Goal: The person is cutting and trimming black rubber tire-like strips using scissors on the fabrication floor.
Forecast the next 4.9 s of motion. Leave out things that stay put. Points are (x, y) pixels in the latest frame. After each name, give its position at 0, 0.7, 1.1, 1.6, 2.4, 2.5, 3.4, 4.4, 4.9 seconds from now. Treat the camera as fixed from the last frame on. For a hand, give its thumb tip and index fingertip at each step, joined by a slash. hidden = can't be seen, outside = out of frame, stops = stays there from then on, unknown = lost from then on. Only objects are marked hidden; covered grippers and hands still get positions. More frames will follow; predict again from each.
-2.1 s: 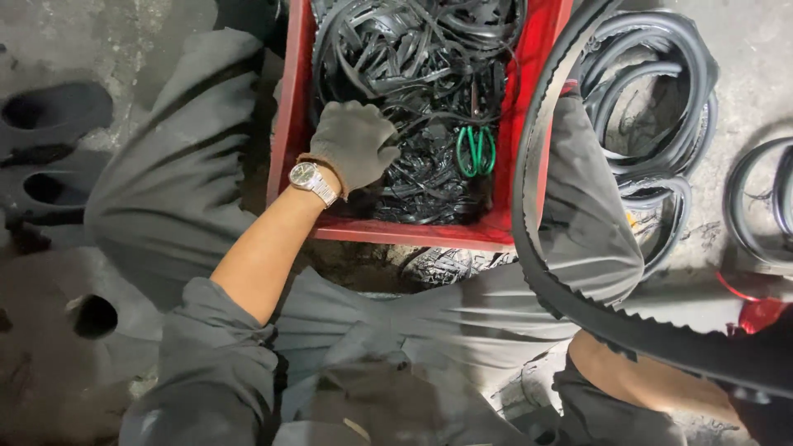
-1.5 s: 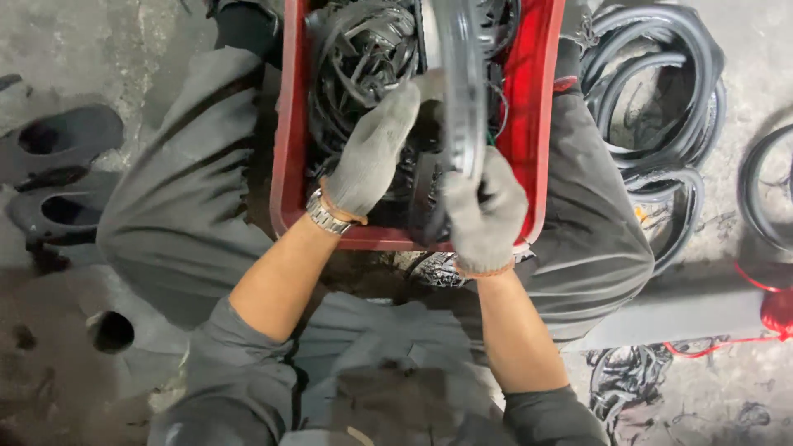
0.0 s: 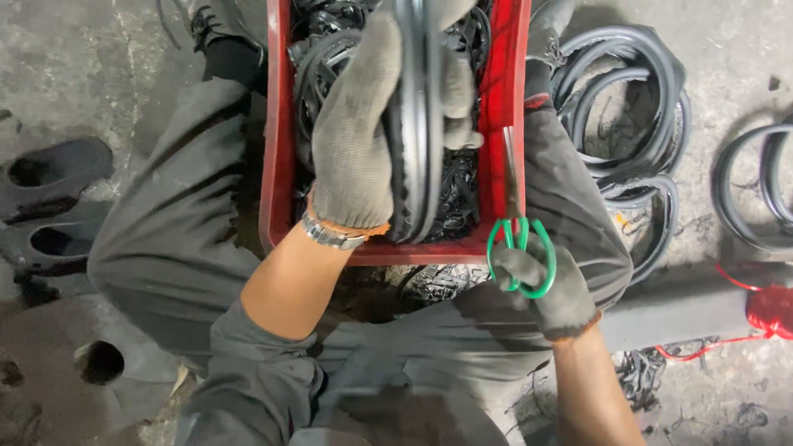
black rubber loop strip: (416, 99) (390, 99) (444, 99) (436, 101) (440, 129) (444, 131) (449, 136) stops
green-handled scissors: (517, 223) (472, 219) (476, 228) (468, 247) (459, 252) (458, 248) (463, 241) (464, 244) (461, 234)
left hand: (361, 37)/(445, 30) (360, 103)/(436, 109) (410, 131)/(469, 126) (388, 48)/(456, 54) (416, 114)/(465, 92) (422, 113)/(471, 93) (423, 112)/(468, 125) (422, 116)/(470, 123) (420, 118)/(468, 122)
right hand: (507, 252)/(502, 268) (466, 244)/(476, 226) (465, 254)/(478, 228) (450, 268)/(460, 248) (447, 275)/(476, 265) (444, 271)/(473, 264) (448, 261)/(479, 247) (454, 261)/(476, 256) (449, 253)/(476, 231)

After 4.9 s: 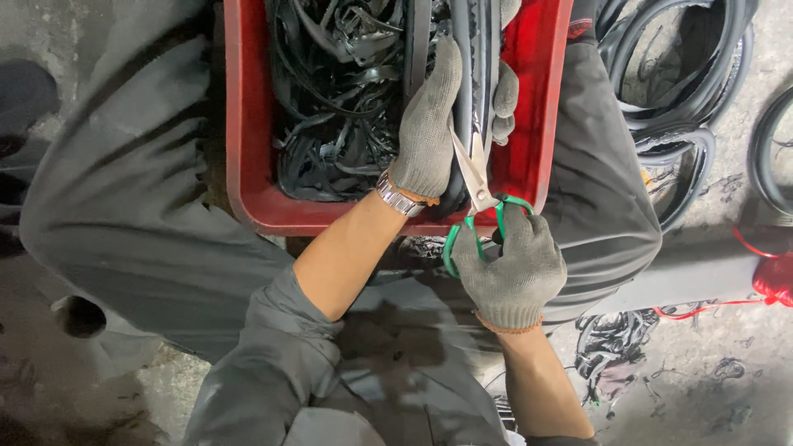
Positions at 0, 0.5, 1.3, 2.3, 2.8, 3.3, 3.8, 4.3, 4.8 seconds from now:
black rubber loop strip: (475, 81) (478, 76) (475, 72) (486, 65) (484, 63) (493, 52) (481, 63) (487, 56) (493, 58)
green-handled scissors: (482, 204) (482, 203) (487, 190) (494, 196) (492, 188) (500, 171) (487, 185) (500, 164) (504, 193)
left hand: (443, 49)/(505, 57) (447, 43)/(504, 63) (442, 44)/(509, 57) (452, 59)/(518, 29) (462, 61)/(516, 34) (464, 59)/(528, 33) (449, 52)/(509, 24) (462, 53)/(520, 35) (466, 60)/(521, 39)
right hand: (463, 222)/(497, 198) (461, 222)/(495, 215) (466, 208)/(498, 202) (474, 211)/(502, 203) (471, 206)/(500, 201) (478, 190)/(505, 187) (469, 205)/(498, 199) (478, 184)/(512, 190) (490, 211)/(514, 200)

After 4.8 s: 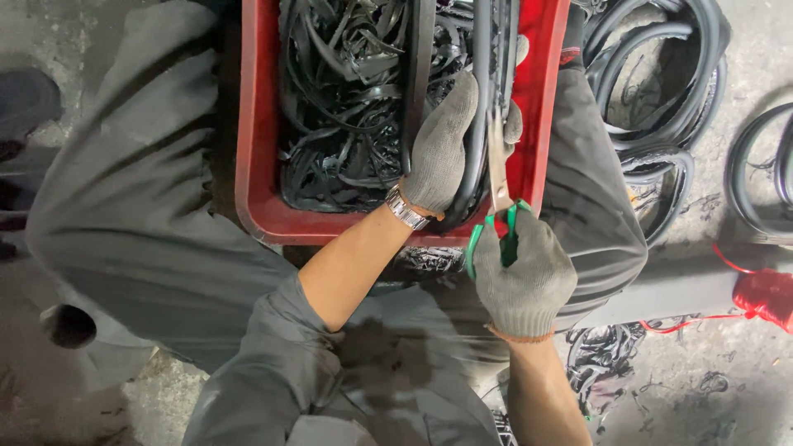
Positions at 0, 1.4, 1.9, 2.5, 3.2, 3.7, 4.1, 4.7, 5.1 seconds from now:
black rubber loop strip: (492, 79) outside outside outside (517, 53) (515, 83) (505, 87) stops
green-handled scissors: (501, 204) (526, 164) (531, 196) (537, 228) (494, 233) (498, 215) (494, 210) (499, 223) (500, 217)
left hand: (468, 80)/(517, 63) (484, 17)/outside outside (572, 64)/(587, 55) (488, 46)/(555, 38) (488, 46)/(551, 31) (481, 44)/(545, 28) (488, 54)/(553, 44) (485, 52)/(551, 38)
right hand: (488, 221)/(510, 212) (504, 166)/(523, 161) unknown

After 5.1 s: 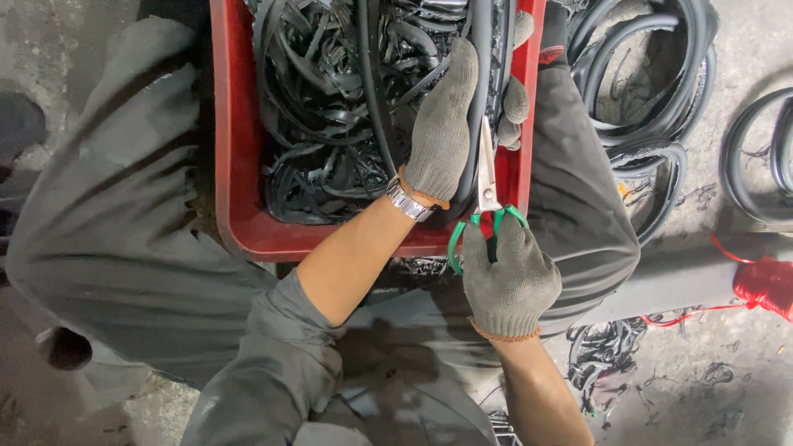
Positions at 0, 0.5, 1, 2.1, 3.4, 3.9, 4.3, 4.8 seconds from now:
black rubber loop strip: (488, 82) (488, 80) (493, 81) (504, 75) (491, 72) (485, 76) stops
green-handled scissors: (488, 207) (490, 192) (494, 203) (506, 176) (482, 216) stops
left hand: (461, 48)/(526, 31) (460, 53)/(522, 34) (464, 53)/(528, 42) (473, 43)/(549, 33) (463, 35)/(516, 54) (457, 34)/(509, 45) (459, 29)/(509, 56) (462, 36)/(509, 63)
right hand: (471, 221)/(490, 219) (469, 209)/(492, 208) (476, 218)/(497, 214) (489, 195)/(504, 192) (462, 231)/(486, 232) (465, 224)/(486, 223) stops

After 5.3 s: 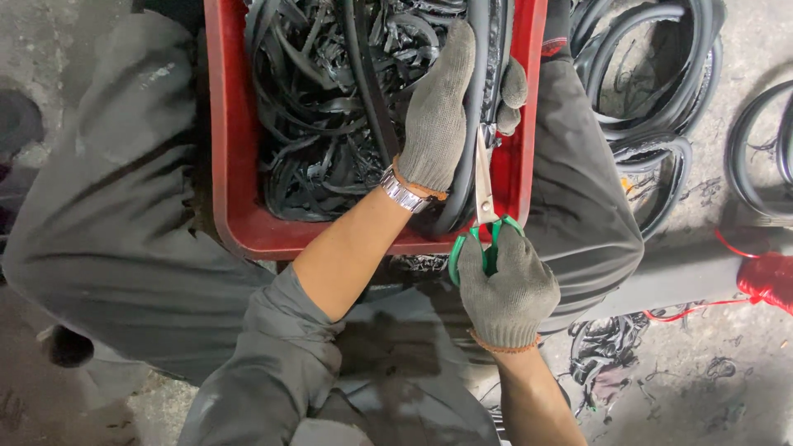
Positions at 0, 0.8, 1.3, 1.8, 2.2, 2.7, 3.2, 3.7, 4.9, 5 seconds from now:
black rubber loop strip: (486, 82) (486, 81) (485, 77) (488, 79) (483, 74) (482, 71) (486, 67) (496, 61) (497, 56) (502, 55)
green-handled scissors: (486, 217) (484, 202) (487, 187) (484, 203) (482, 186) (490, 170) (495, 178) (503, 156) (507, 144) (516, 133)
left hand: (461, 34)/(510, 59) (457, 33)/(504, 52) (457, 38)/(506, 48) (462, 39)/(510, 55) (455, 37)/(509, 37) (457, 35)/(515, 22) (463, 38)/(513, 46) (475, 50)/(524, 47) (468, 52)/(523, 48) (478, 57)/(525, 56)
right hand: (471, 232)/(493, 229) (463, 218)/(488, 217) (468, 205)/(491, 202) (467, 222)/(490, 215) (463, 206)/(494, 197) (467, 192)/(497, 185) (479, 197)/(498, 199) (488, 177)/(512, 172) (485, 173)/(519, 167) (494, 164)/(525, 160)

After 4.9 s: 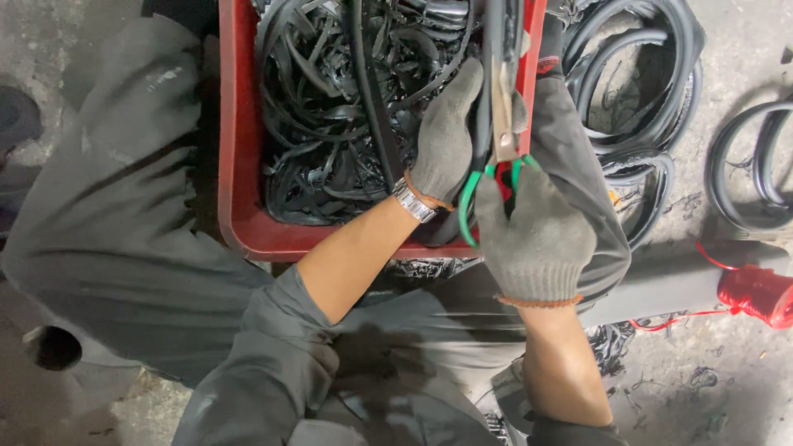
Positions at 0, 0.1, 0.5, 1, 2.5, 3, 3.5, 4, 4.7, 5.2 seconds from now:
black rubber loop strip: (494, 72) (498, 71) (503, 70) (547, 43) (494, 87) (488, 85) (496, 81) (494, 81) (498, 87) (500, 87)
green-handled scissors: (504, 154) (512, 143) (524, 134) (550, 170) (491, 180) (495, 182) (500, 174) (504, 152) (490, 200) (504, 189)
left hand: (468, 68)/(518, 66) (476, 72)/(519, 73) (477, 60)/(506, 52) outside (478, 52)/(518, 77) (472, 44)/(513, 63) (476, 57)/(511, 73) (474, 54)/(511, 78) (476, 55)/(510, 70) (476, 61)/(515, 73)
right hand: (483, 181)/(515, 175) (492, 172)/(521, 169) (509, 159)/(535, 177) (522, 193)/(540, 198) (472, 199)/(499, 191) (477, 199)/(494, 195) (479, 193)/(500, 189) (487, 174)/(513, 171) (470, 217)/(493, 216) (483, 207)/(501, 205)

